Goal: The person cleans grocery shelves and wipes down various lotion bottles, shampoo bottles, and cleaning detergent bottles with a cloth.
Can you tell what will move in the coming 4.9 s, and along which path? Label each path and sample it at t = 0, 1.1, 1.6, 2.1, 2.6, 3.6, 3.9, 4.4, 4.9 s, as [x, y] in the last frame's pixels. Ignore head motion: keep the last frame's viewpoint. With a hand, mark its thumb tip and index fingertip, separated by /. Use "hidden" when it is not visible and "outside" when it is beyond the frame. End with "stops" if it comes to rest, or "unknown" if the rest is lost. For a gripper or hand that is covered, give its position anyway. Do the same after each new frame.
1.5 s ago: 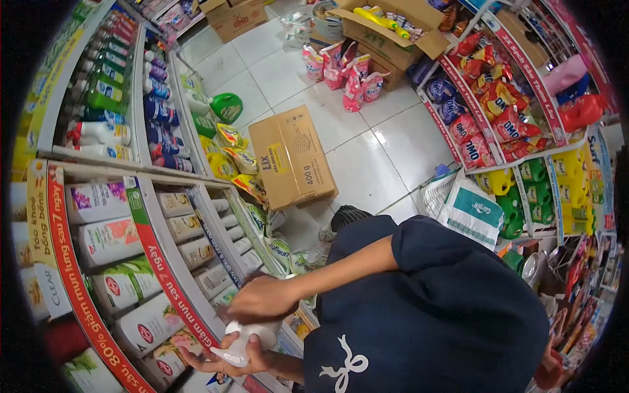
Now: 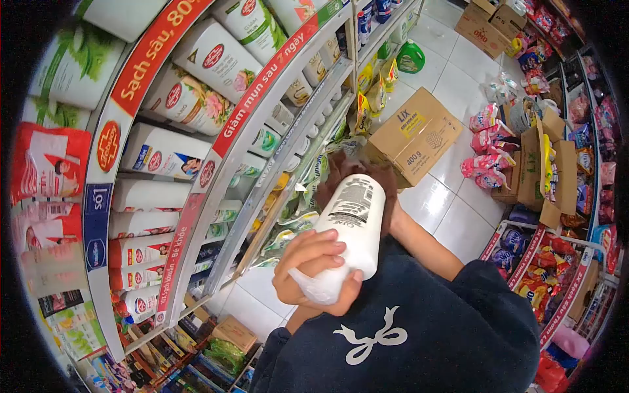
brown cloth: [366, 172] [338, 277] [333, 277] [346, 272] [350, 268] [351, 272] [351, 267] [290, 214] [293, 260]
white Clear shampoo pump bottle: [348, 231] [229, 206] [233, 195] stops
white Clear shampoo pump bottle: hidden [250, 169] [250, 169] [250, 169] [250, 168] [257, 167] [256, 194] [291, 249] [304, 289]
left hand: [355, 268]/[341, 261] [233, 214]/[222, 214] [227, 193]/[221, 196] [230, 190]/[228, 191] [249, 180]/[233, 170] [266, 170]/[247, 168] [261, 195]/[251, 188] [305, 252]/[293, 242] [308, 297]/[301, 282]
right hand: [378, 166]/[348, 177] [335, 266]/[338, 265] [331, 266]/[334, 265] [350, 260]/[349, 261] [357, 256]/[355, 257] [355, 260]/[353, 260] [361, 250]/[354, 251] [301, 232]/[298, 224] [297, 264]/[286, 258]

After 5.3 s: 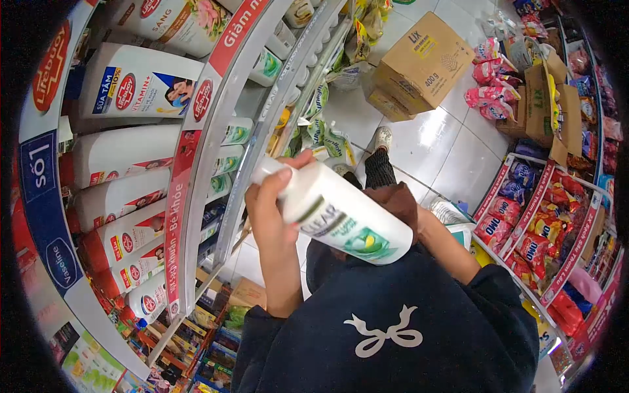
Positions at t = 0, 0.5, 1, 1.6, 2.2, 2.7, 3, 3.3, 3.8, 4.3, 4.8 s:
brown cloth: [395, 203] [386, 179] [402, 186] [417, 194] [411, 152] [406, 157] [417, 191] [417, 185] [400, 200] [408, 186] [432, 184]
white Clear shampoo pump bottle: [344, 216] [374, 210] [392, 178] [424, 248] [414, 194] [414, 208] [406, 206] [410, 192] [367, 175] [252, 118] [257, 101]
left hand: [283, 176]/[294, 161] [381, 225]/[373, 200] [445, 231]/[448, 214] [422, 285]/[466, 263] [432, 226]/[426, 202] [434, 247]/[436, 228] [410, 237]/[408, 213] [429, 215]/[424, 200] [369, 181]/[353, 156] [264, 109]/[244, 111] [259, 92]/[244, 104]
right hand: [373, 206]/[349, 201] [393, 171]/[377, 178] [435, 177]/[405, 175] [428, 180]/[405, 178] [421, 162]/[409, 156] [423, 172]/[407, 162] [416, 172]/[396, 168] [418, 166]/[389, 170] [405, 171]/[385, 181] [421, 167]/[409, 164] [447, 168]/[434, 163]

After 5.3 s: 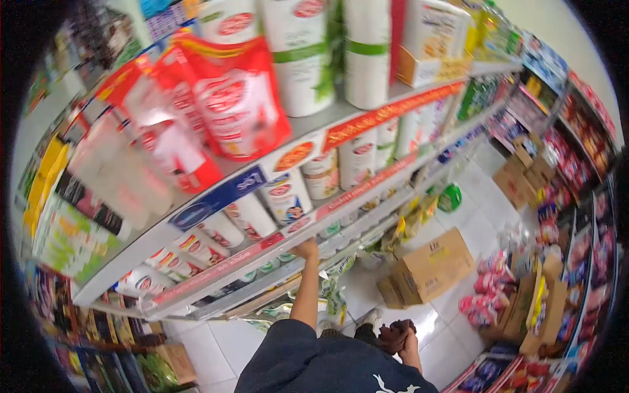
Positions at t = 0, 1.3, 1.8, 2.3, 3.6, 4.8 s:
brown cloth: [395, 337] [407, 354] [433, 373] hidden hidden [505, 196]
left hand: [308, 231]/[297, 228] [345, 339]/[341, 340] [434, 346]/[430, 342] [461, 319]/[456, 313] [506, 244]/[500, 247] [429, 172]/[422, 167]
right hand: [405, 327]/[400, 323] [415, 347]/[411, 346] [437, 380]/[433, 381] [466, 338]/[463, 341] [503, 264]/[502, 271] [500, 191]/[501, 198]

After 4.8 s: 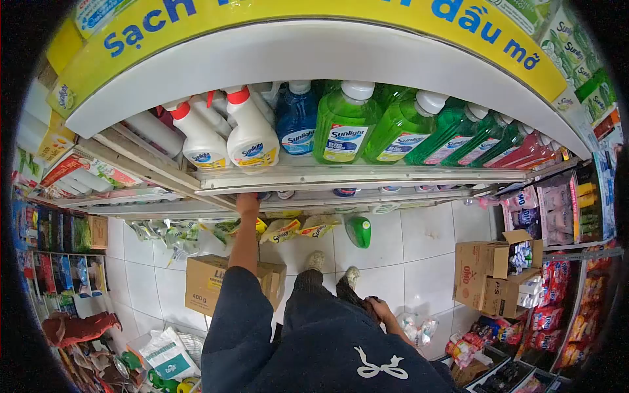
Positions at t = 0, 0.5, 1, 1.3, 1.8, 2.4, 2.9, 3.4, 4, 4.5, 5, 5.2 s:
brown cloth: [370, 309] [377, 294] [374, 263] [335, 273] [318, 291] [322, 278] [360, 239] [337, 273] [341, 277] [380, 251] [390, 270] [386, 277]
blue Vim cleaner bottle: [261, 196] [261, 211] [325, 268] [346, 273] [339, 275] [306, 273] [342, 279] [324, 267] [322, 262] [348, 283] [333, 303] [330, 311]
left hand: [258, 200]/[253, 188] [262, 226]/[256, 224] [312, 281]/[315, 279] [342, 303]/[338, 293] [336, 315]/[326, 298] [322, 299]/[304, 282] [350, 315]/[329, 289] [326, 292]/[321, 285] [318, 288]/[322, 294] [344, 319]/[338, 294] [318, 318]/[302, 288] [321, 314]/[296, 291]
right hand: [366, 298]/[367, 304] [376, 292]/[374, 296] [376, 256]/[372, 252] [340, 286]/[338, 265] [328, 296]/[322, 277] [326, 288]/[320, 273] [359, 227]/[344, 217] [330, 273]/[341, 251] [332, 291]/[344, 249] [379, 240]/[367, 226] [399, 248]/[373, 242] [387, 245]/[357, 241]

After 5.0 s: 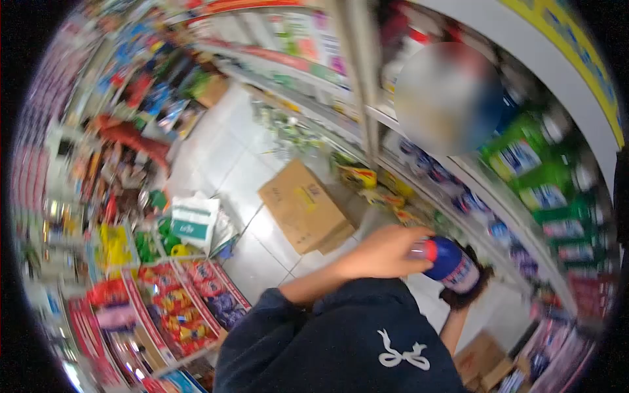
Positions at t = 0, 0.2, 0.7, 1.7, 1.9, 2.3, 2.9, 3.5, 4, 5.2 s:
brown cloth: [466, 287] [464, 287] [450, 280] hidden hidden [425, 243] [442, 278] [457, 266] [430, 275] [395, 314]
blue Vim cleaner bottle: [448, 263] [445, 267] [424, 269] [441, 266] [424, 258] [443, 282] [402, 246] [423, 247] [414, 221] [402, 155]
left hand: [427, 268]/[432, 235] [439, 264]/[434, 230] [434, 287]/[427, 253] [455, 277]/[452, 266] [463, 298]/[464, 286] [460, 288]/[460, 281] [406, 223]/[415, 206] [403, 235]/[401, 219] [399, 221]/[399, 205] [393, 145]/[396, 141]
right hand: [487, 273]/[472, 254] [487, 261]/[467, 242] [472, 257]/[452, 238] [463, 261]/[448, 243] [470, 266]/[458, 246] [473, 267]/[464, 248] [454, 267]/[447, 248] [474, 252]/[460, 239] [439, 266]/[434, 264] [399, 311]/[402, 314]

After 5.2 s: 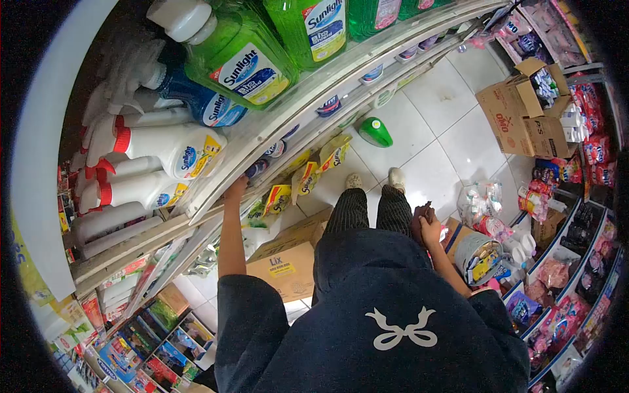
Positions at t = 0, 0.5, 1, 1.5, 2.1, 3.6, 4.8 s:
brown cloth: [423, 222] [424, 225] [419, 222] [421, 226] [334, 175] [425, 206] [382, 198]
blue Gift cleaner bottle with white label: [275, 149] [275, 149] [275, 150] [274, 152] [340, 201] [374, 217] [387, 242]
left hand: [243, 175]/[240, 169] [240, 166]/[228, 158] [267, 150]/[257, 138] [274, 160]/[262, 153] [353, 209]/[345, 193] [333, 245]/[347, 218] [348, 277]/[365, 243]
right hand: [422, 218]/[426, 213] [422, 219]/[426, 216] [418, 217]/[422, 214] [421, 216]/[425, 217] [347, 183]/[344, 171] [435, 189]/[418, 185] [378, 211]/[365, 207]

